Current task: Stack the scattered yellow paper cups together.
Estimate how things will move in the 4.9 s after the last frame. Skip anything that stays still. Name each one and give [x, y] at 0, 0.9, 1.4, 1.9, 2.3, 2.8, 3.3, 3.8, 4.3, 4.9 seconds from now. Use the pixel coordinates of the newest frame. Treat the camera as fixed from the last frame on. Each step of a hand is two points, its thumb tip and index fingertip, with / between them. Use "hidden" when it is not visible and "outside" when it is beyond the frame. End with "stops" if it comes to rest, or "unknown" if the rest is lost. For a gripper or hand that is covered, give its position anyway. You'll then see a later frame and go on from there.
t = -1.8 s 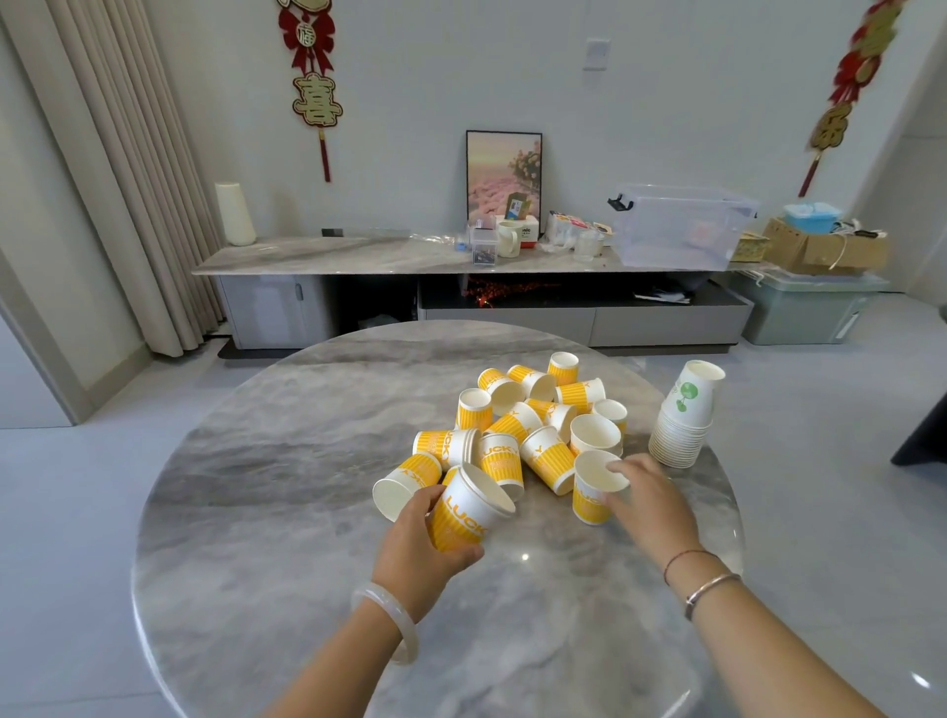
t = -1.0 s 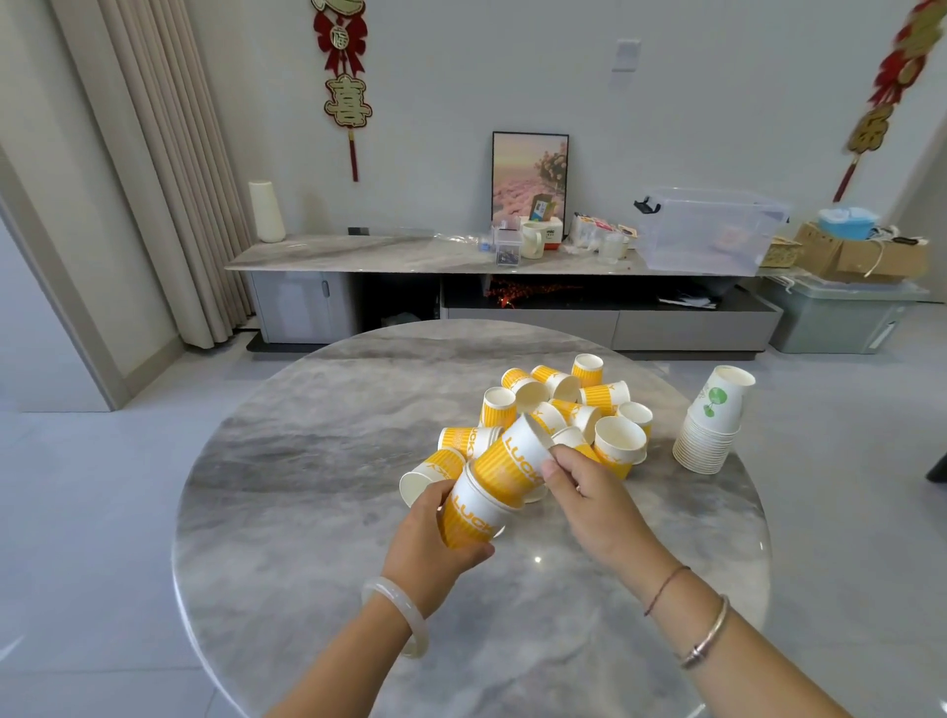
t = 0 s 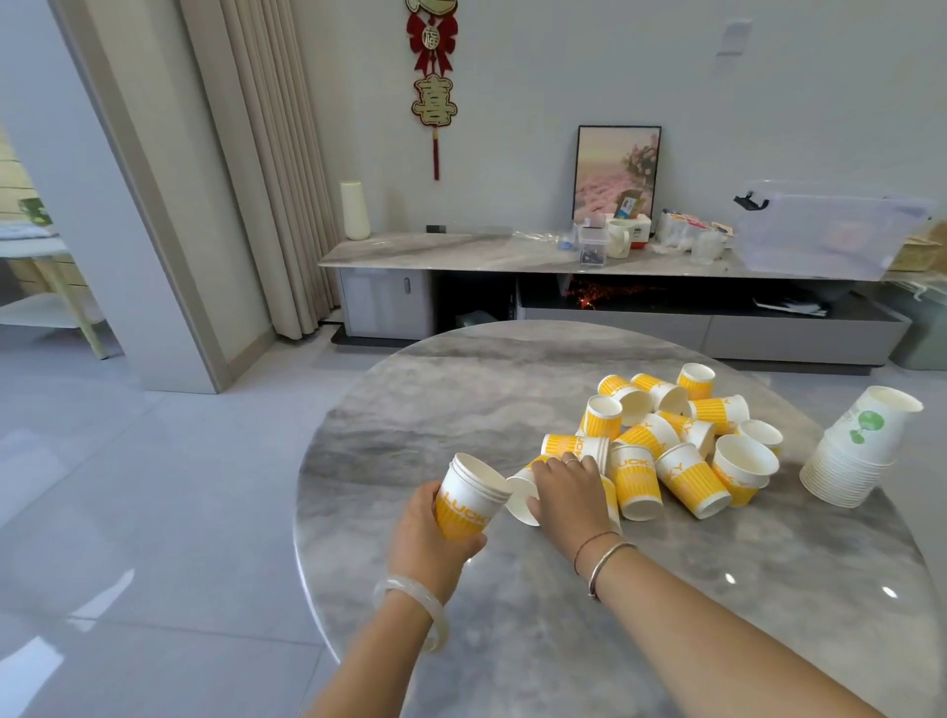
stack of yellow paper cups: [468, 499] [527, 510] [523, 517] [527, 515] [563, 522] [559, 513] [551, 499] [533, 502] [566, 505] [557, 503]
yellow paper cup: [530, 490] [557, 493] hidden hidden hidden hidden hidden hidden hidden hidden
yellow paper cup: [608, 503] [608, 503] [600, 516] [637, 472] [624, 502] hidden hidden hidden hidden hidden
short stack of yellow paper cups: [576, 450] [576, 450] [576, 450] [576, 450] [576, 450] [576, 450] [579, 450] [582, 454] [605, 477] hidden
left hand: [483, 534]/[457, 490] [539, 555]/[523, 484] [529, 560]/[509, 498] [532, 559]/[513, 496] [572, 573]/[555, 502] [569, 561]/[547, 497] [560, 546]/[537, 481] [539, 552]/[520, 495] [568, 562]/[551, 498] [559, 554]/[539, 492]
right hand: [534, 532]/[546, 506] [566, 481]/[566, 496] [601, 530]/[609, 495] [657, 468]/[647, 470] [621, 495]/[620, 513] [628, 459]/[632, 443] [593, 440]/[606, 454] [599, 429]/[606, 448] [604, 486]/[609, 494] [618, 468]/[610, 449]

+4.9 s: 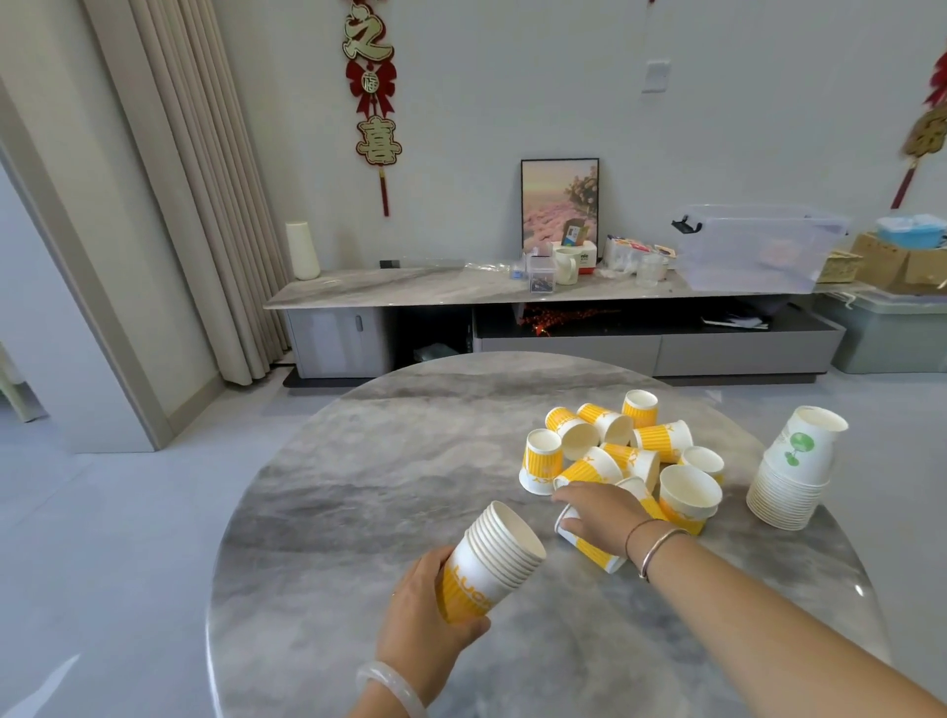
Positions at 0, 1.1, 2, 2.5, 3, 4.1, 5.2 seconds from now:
stack of yellow paper cups: [488, 563] [537, 568] [602, 553] [586, 565] [574, 557] [577, 554] [558, 555]
yellow paper cup: [687, 499] [687, 499] [705, 471] [617, 534] hidden hidden hidden
yellow paper cup: [641, 499] [641, 499] [641, 499] [641, 499] [638, 513] [610, 506] hidden
left hand: [491, 622]/[469, 552] [537, 633]/[514, 559] [608, 615]/[575, 548] [589, 630]/[561, 554] [577, 617]/[551, 555] [590, 629]/[558, 560] [569, 613]/[534, 546]
right hand: [560, 512]/[553, 491] [612, 515]/[597, 532] [749, 480]/[741, 481] [637, 545]/[634, 580] [626, 523]/[668, 500] [605, 520]/[631, 451] [675, 470]/[704, 449]

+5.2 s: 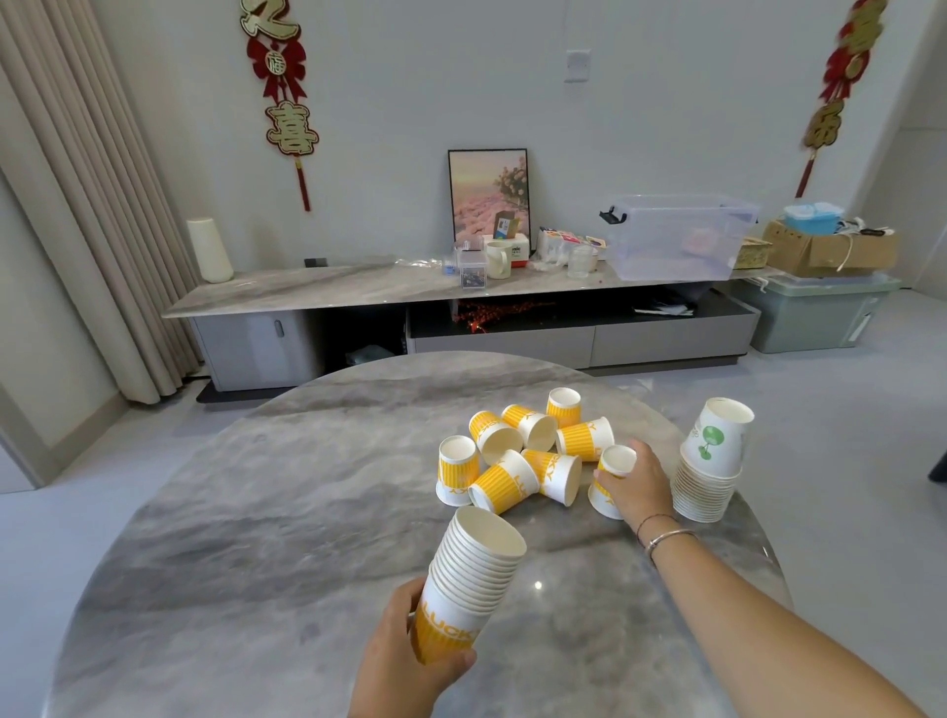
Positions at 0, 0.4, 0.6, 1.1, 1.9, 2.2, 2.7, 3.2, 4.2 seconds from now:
stack of yellow paper cups: [465, 585] [480, 586] [498, 590] [515, 620] [480, 600] [423, 575] [355, 553] [377, 565] [476, 604]
yellow paper cup: [613, 481] [611, 462] [573, 476] [531, 506] [494, 524] hidden hidden hidden hidden
yellow paper cup: [457, 469] [457, 469] [457, 469] [457, 469] [457, 469] [457, 469] [456, 471] [435, 426] [470, 486]
left hand: [475, 652]/[439, 577] [492, 665]/[458, 587] [508, 681]/[476, 607] [521, 707]/[491, 614] [493, 690]/[460, 609] [441, 660]/[405, 593] [379, 625]/[340, 573] [396, 640]/[356, 582] [503, 703]/[465, 617]
right hand: [596, 471]/[624, 447] [622, 441]/[655, 418] [591, 496]/[585, 467] [549, 561]/[551, 499] [502, 545]/[510, 499] [462, 511]/[465, 481] [437, 466]/[460, 428] [425, 419]/[464, 411] [472, 525]/[498, 464]

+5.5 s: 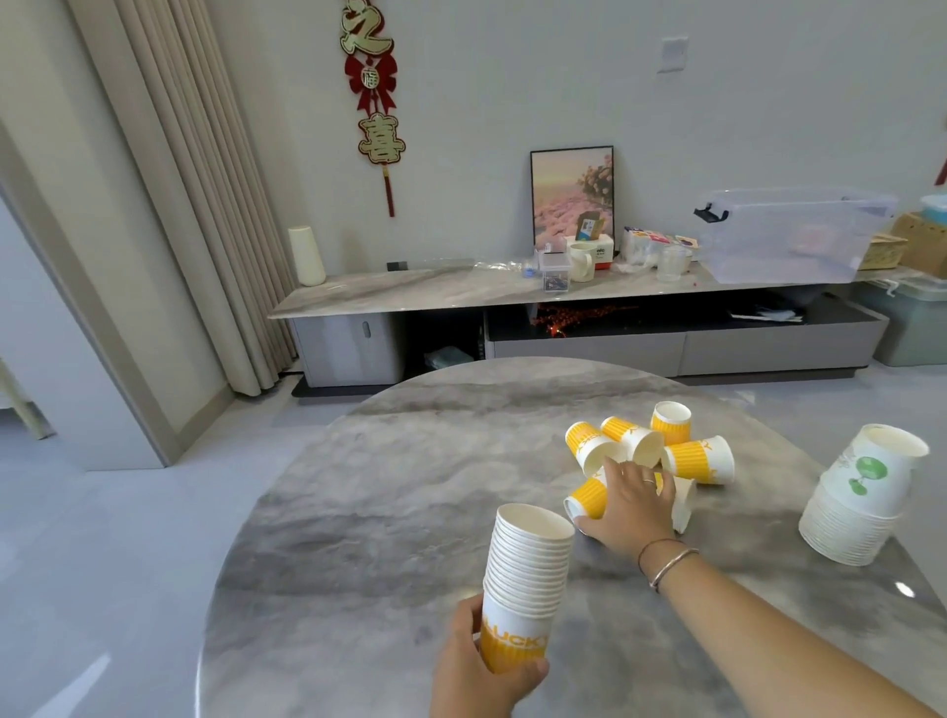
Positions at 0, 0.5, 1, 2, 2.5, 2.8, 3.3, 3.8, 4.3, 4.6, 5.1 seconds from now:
stack of yellow paper cups: [524, 588] [529, 603] [534, 618] [545, 611] [576, 608] [562, 599] [552, 585] [577, 596] [560, 587] [530, 576] [521, 572]
yellow paper cup: [599, 494] [582, 488] [561, 562] hidden hidden hidden hidden hidden hidden hidden hidden
yellow paper cup: [676, 500] [676, 500] [676, 500] [619, 511] [611, 550] hidden hidden hidden hidden hidden hidden
yellow paper cup: [698, 460] [698, 460] [698, 460] [698, 460] [698, 460] [701, 462] [691, 466] [632, 510] hidden hidden hidden
left hand: [548, 664]/[502, 595] [542, 693]/[501, 614] [551, 705]/[509, 622] [549, 699]/[517, 623] [580, 706]/[547, 626] [574, 674]/[528, 597] [565, 657]/[523, 588] [583, 692]/[550, 612] [571, 675]/[529, 602] [511, 619]/[503, 594] [533, 645]/[492, 582]
right hand: [573, 510]/[604, 459] [554, 527]/[578, 432] [546, 589]/[526, 520] [639, 489]/[626, 440] [614, 542]/[595, 501] [732, 448]/[748, 469] [713, 461]/[715, 470] [666, 508]/[650, 503] [640, 470]/[637, 458] [613, 452]/[603, 420] [620, 423]/[619, 439]

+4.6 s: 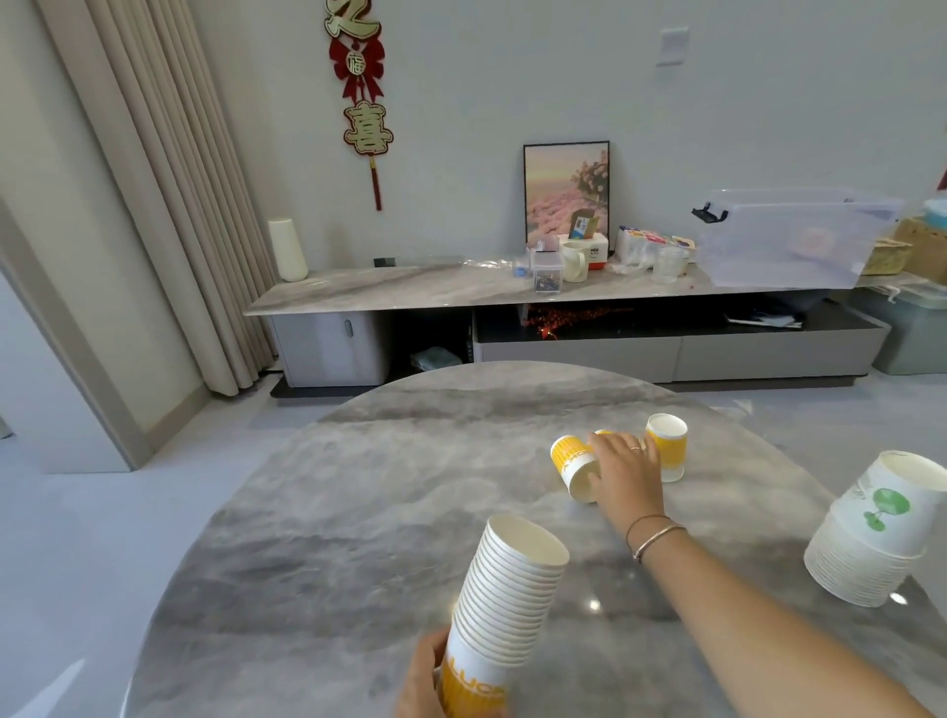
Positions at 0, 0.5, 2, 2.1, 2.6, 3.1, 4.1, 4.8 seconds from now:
stack of yellow paper cups: [502, 617] [489, 615] [501, 612] [504, 614] [524, 619] [530, 615] [520, 605] [608, 674]
yellow paper cup: [607, 440] hidden [600, 469] [585, 465] [568, 541] hidden hidden hidden
yellow paper cup: [664, 447] [664, 447] [664, 447] [664, 447] [664, 447] [662, 451] [624, 448] [668, 524]
left hand: [477, 670]/[470, 638] [500, 705]/[457, 627] [502, 715]/[465, 633] [503, 717]/[470, 641] outside/[489, 646] outside/[488, 647] outside/[478, 642] outside/[573, 714]
right hand: [599, 471]/[589, 435] [607, 445]/[605, 463] [614, 471]/[617, 491] [613, 463]/[620, 489] [591, 555]/[605, 589] [650, 439]/[689, 406] [633, 429]/[626, 439] [653, 558]/[669, 520]

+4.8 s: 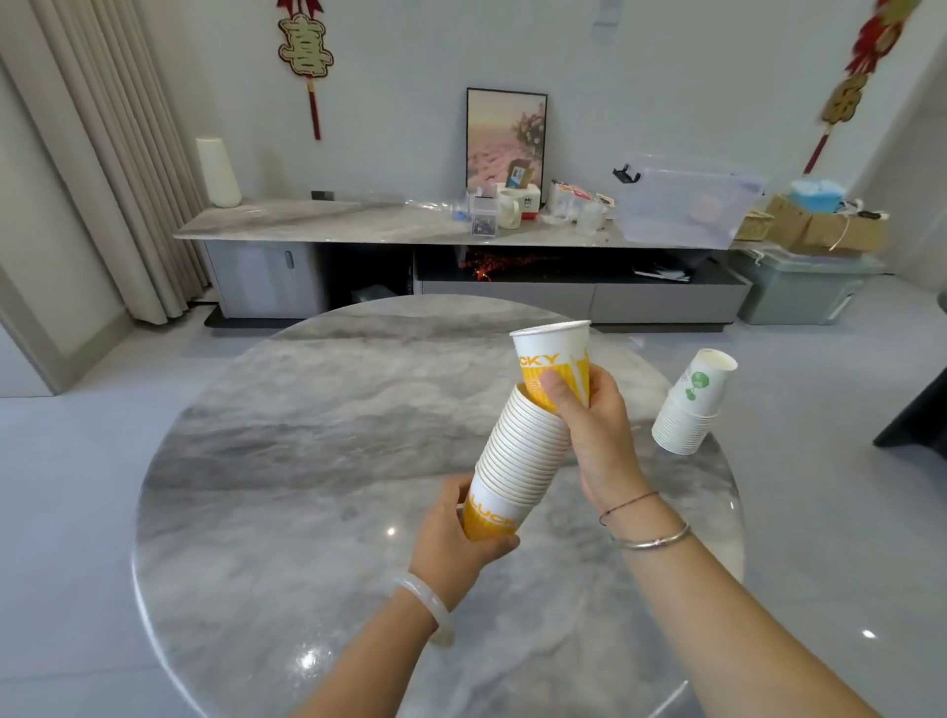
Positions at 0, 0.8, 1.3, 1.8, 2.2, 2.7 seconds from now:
stack of yellow paper cups: [513, 465] [515, 464] [573, 471] [626, 404] [633, 395] [642, 395]
yellow paper cup: [553, 364] [534, 398] hidden hidden hidden hidden
left hand: [519, 541]/[491, 487] [519, 544]/[490, 487] [556, 514]/[523, 473] [651, 389]/[616, 357] [660, 373]/[626, 346] [674, 381]/[638, 355]
right hand: [541, 375]/[555, 365] [552, 389]/[555, 348] [647, 458]/[630, 460] [650, 448]/[637, 441] [640, 445]/[631, 435] [628, 452]/[629, 453]

